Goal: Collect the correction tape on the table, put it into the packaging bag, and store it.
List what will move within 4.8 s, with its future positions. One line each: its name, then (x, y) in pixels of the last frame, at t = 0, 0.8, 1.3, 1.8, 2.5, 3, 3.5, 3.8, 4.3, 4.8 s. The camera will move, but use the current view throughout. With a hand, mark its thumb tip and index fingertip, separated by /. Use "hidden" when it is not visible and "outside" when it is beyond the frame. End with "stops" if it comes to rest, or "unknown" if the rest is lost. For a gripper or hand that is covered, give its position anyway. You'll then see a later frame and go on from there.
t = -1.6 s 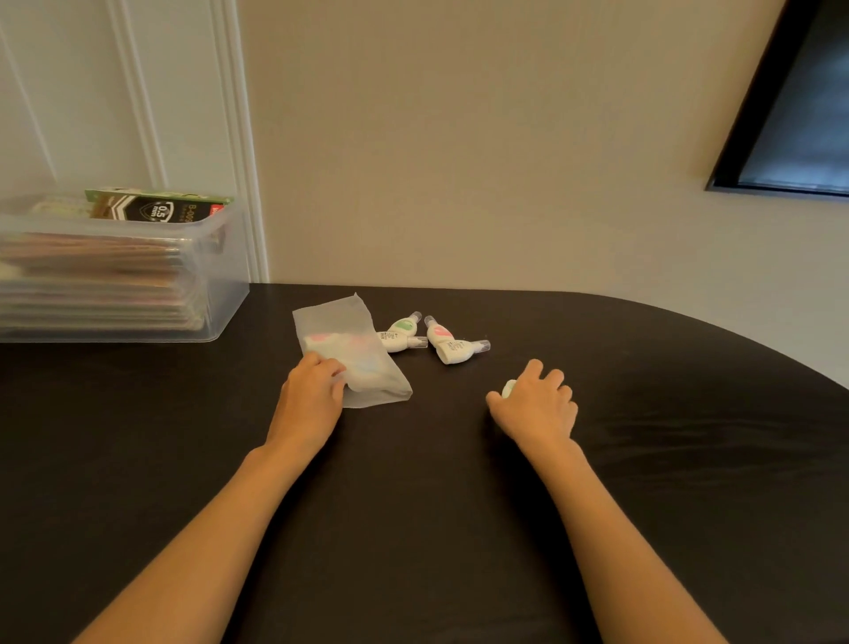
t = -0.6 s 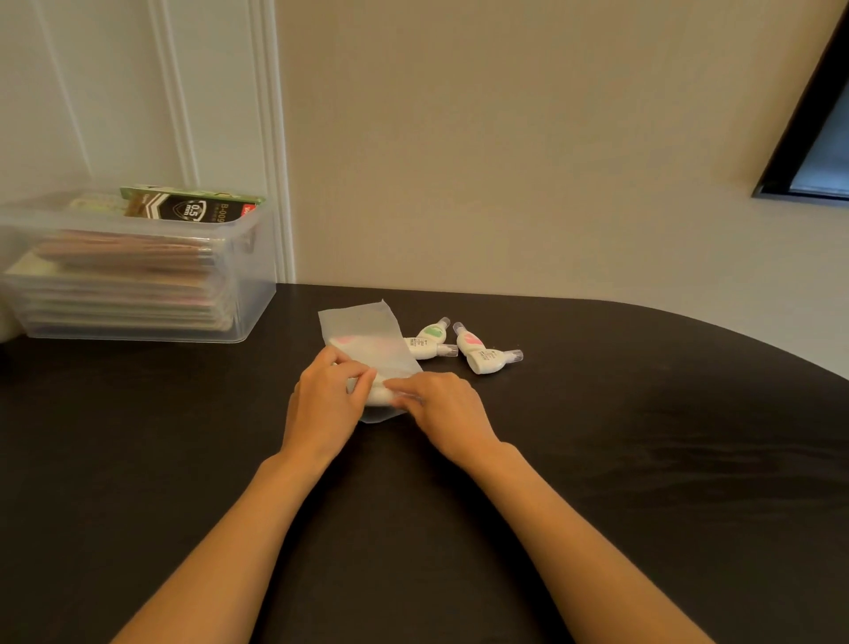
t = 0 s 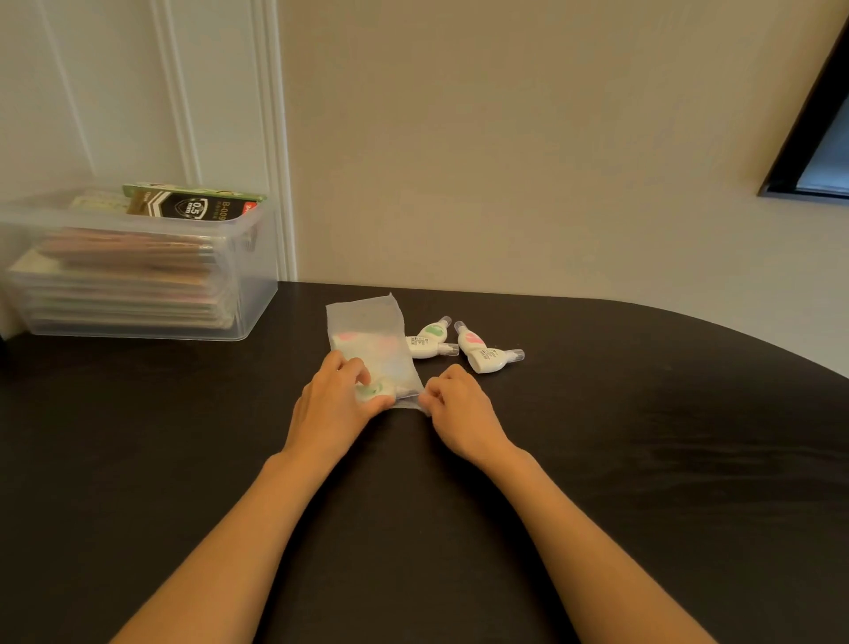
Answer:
translucent packaging bag: (374, 352) (372, 372) (371, 391) (374, 386) (378, 404) (375, 403) (374, 405) (374, 402) stops
white correction tape with green label: (377, 390) (363, 398) (357, 395) (359, 411) (361, 431) (359, 428) stops
left hand: (393, 390)/(368, 375) (344, 395)/(336, 412) (374, 428)/(345, 450) (349, 413)/(344, 436) (347, 347)/(350, 351) (348, 348)/(347, 351) (343, 356)/(344, 362) (342, 355)/(346, 363) (345, 355)/(350, 368) (348, 361)/(360, 352)
right hand: (423, 389)/(425, 403) (417, 423)/(422, 432) (425, 442)/(429, 456) (421, 445)/(437, 461) (393, 348)/(379, 346) (381, 353)/(367, 356) (376, 353)/(362, 344) (379, 354)/(367, 342) (388, 360)/(384, 368) (391, 365)/(385, 381)

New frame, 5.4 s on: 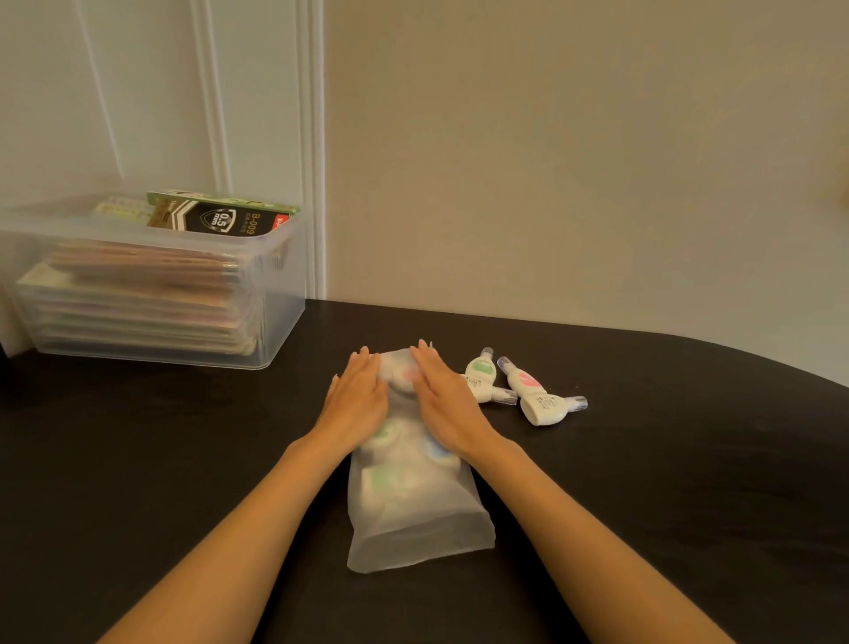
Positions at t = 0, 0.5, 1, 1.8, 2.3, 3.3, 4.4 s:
translucent packaging bag: (407, 454) (408, 452) (409, 448) (405, 443) (406, 440) (409, 443) (406, 433)
left hand: (375, 376)/(377, 354) (375, 372)/(371, 343) (398, 414)/(395, 425) (387, 410)/(378, 450) (394, 409)/(386, 394) (399, 418)/(395, 423) (403, 425)/(415, 412)
right hand: (417, 370)/(411, 347) (423, 382)/(413, 389) (434, 423)/(420, 429) (437, 415)/(410, 412) (431, 415)/(408, 399) (434, 444)/(432, 438) (441, 439)/(422, 420)

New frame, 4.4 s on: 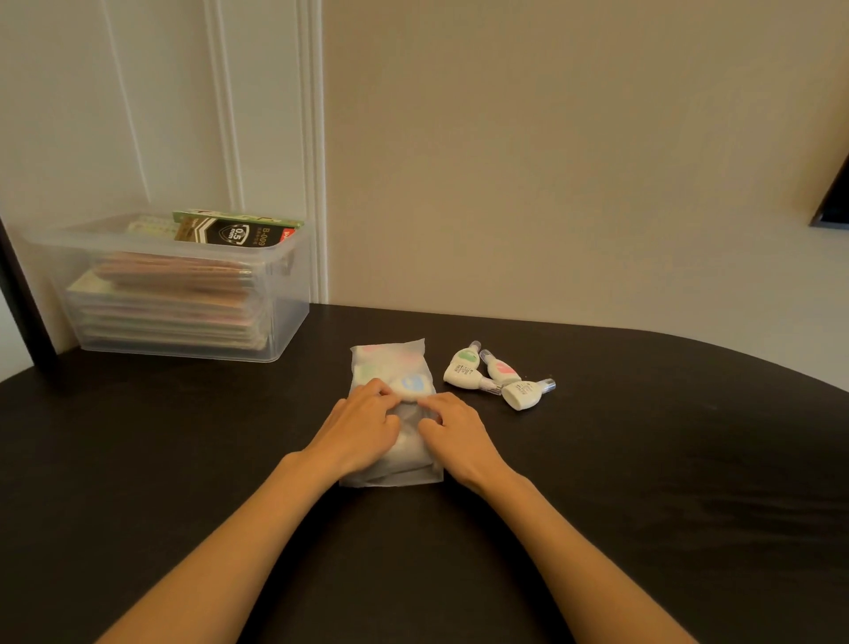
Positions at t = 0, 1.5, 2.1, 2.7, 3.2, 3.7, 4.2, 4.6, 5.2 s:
translucent packaging bag: (395, 412) (398, 402) (402, 410) (400, 410) (399, 417) (402, 418) (396, 425) (398, 431) (395, 423)
white correction tape with green label: hidden (398, 446) (398, 432) (384, 415) (389, 421) (395, 408) (385, 409) (382, 416) (381, 406)
left hand: (393, 404)/(404, 395) (382, 421)/(382, 438) (395, 431)/(381, 416) (365, 423)/(363, 413) (373, 428)/(377, 440) (401, 424)/(380, 441) (370, 370)/(370, 381) (379, 362)/(372, 341) (378, 383)/(339, 374)
right hand: (425, 415)/(409, 401) (422, 432)/(423, 433) (441, 452)/(443, 460) (439, 452)/(439, 463) (413, 439)/(411, 454) (433, 419)/(421, 402) (450, 390)/(425, 387) (413, 361)/(405, 359) (410, 389)/(437, 386)

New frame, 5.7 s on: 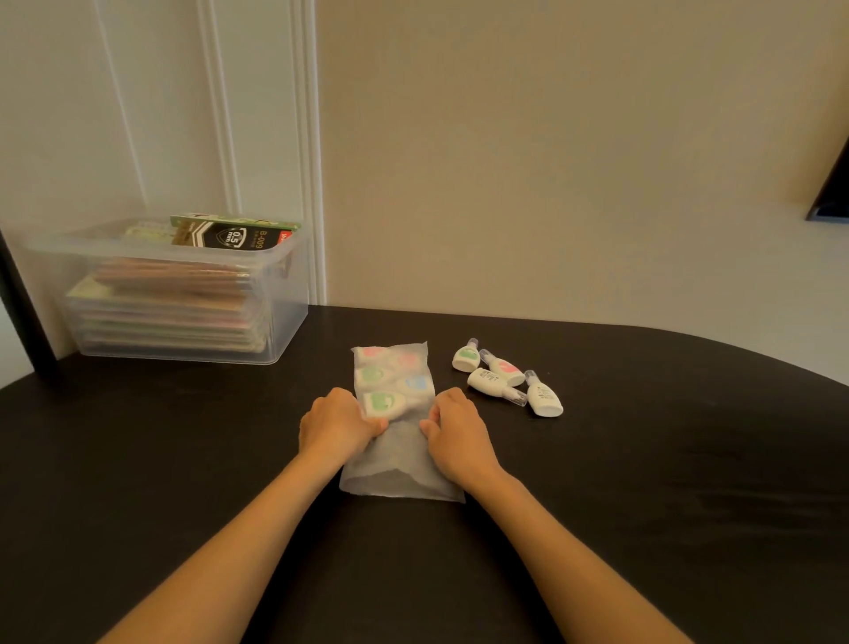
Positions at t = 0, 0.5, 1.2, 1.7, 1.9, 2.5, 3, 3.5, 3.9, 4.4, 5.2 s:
translucent packaging bag: (398, 420) (405, 424) (426, 401) (429, 396) (423, 402) (425, 397) (428, 395) (414, 370) (401, 368) (392, 360) (400, 390)
white correction tape with pink label: (494, 385) (484, 383) (503, 402) (513, 431) (503, 452) (488, 431) (467, 411) hidden hidden hidden hidden
left hand: (387, 417)/(357, 426) (409, 406)/(402, 367) (465, 465)/(449, 393) (445, 403)/(439, 440) (435, 449)/(440, 437) (458, 416)/(448, 394) (428, 402)/(419, 381) (405, 357)/(401, 343) (406, 375)/(381, 353) (401, 363)/(404, 375) (375, 385)/(383, 378)
right hand: (420, 417)/(427, 418) (484, 386)/(477, 371) (538, 388)/(527, 388) (528, 400)/(519, 411) (517, 409)/(513, 418) (484, 423)/(490, 421) (465, 414)/(469, 404) (419, 370)/(437, 348) (418, 374)/(422, 372) (423, 359)/(424, 357) (443, 418)/(411, 414)

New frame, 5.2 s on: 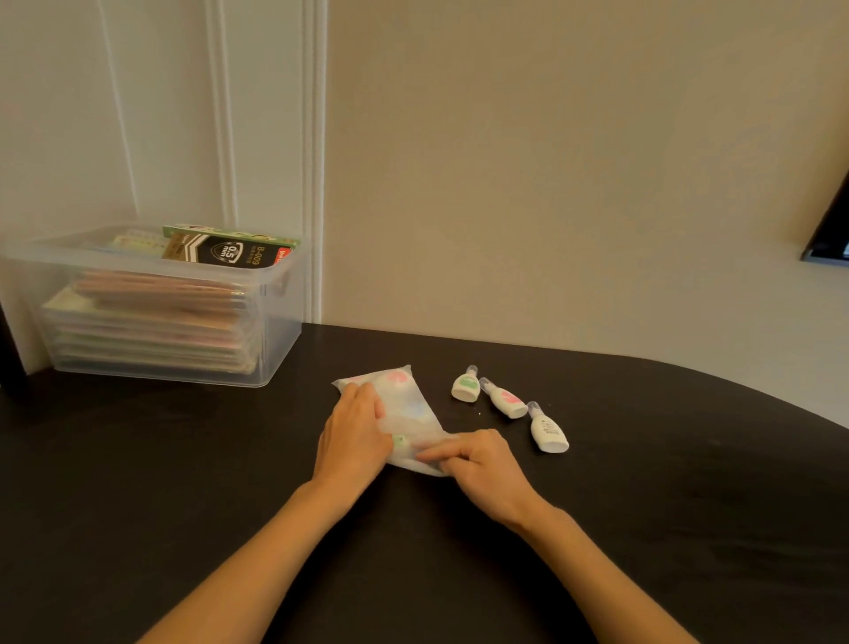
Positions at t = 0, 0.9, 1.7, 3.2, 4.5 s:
translucent packaging bag: (399, 421) (411, 466) (408, 456) (412, 467) (428, 458)
left hand: (373, 415)/(381, 408) (398, 415)/(362, 407) (386, 408)/(367, 429) (389, 390)/(366, 408) (407, 389)/(407, 363)
right hand: (444, 453)/(410, 448) (453, 419)/(447, 422) (415, 426)/(420, 417) (420, 390)/(426, 406) (435, 408)/(435, 414)

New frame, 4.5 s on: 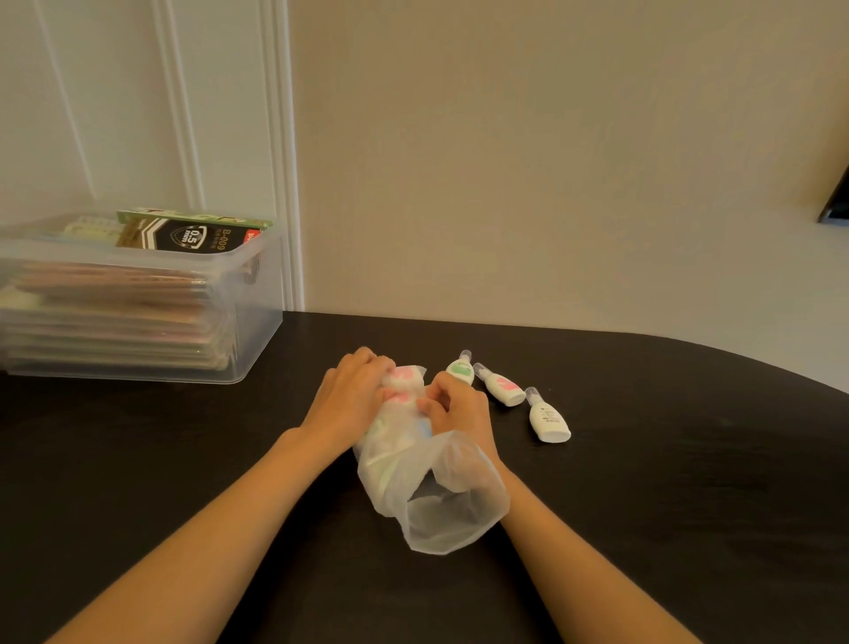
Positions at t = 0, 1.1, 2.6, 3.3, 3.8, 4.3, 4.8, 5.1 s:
translucent packaging bag: (418, 454) (415, 418) (389, 404) (367, 396) (377, 400) (374, 402) (387, 403) (382, 400)
white correction tape with green label: (460, 369) (484, 386) hidden hidden hidden hidden hidden hidden
left hand: (392, 380)/(392, 351) (450, 403)/(421, 362) (393, 420)/(380, 401) (351, 399)/(362, 396) (381, 397)/(338, 378) (332, 395)/(321, 363) (348, 390)/(351, 373) (350, 395)/(356, 366)
right hand: (423, 399)/(423, 407) (477, 385)/(475, 380) (411, 447)/(408, 421) (385, 420)/(378, 411) (393, 432)/(401, 402) (417, 448)/(404, 449) (413, 403)/(396, 392) (402, 402)/(391, 379)

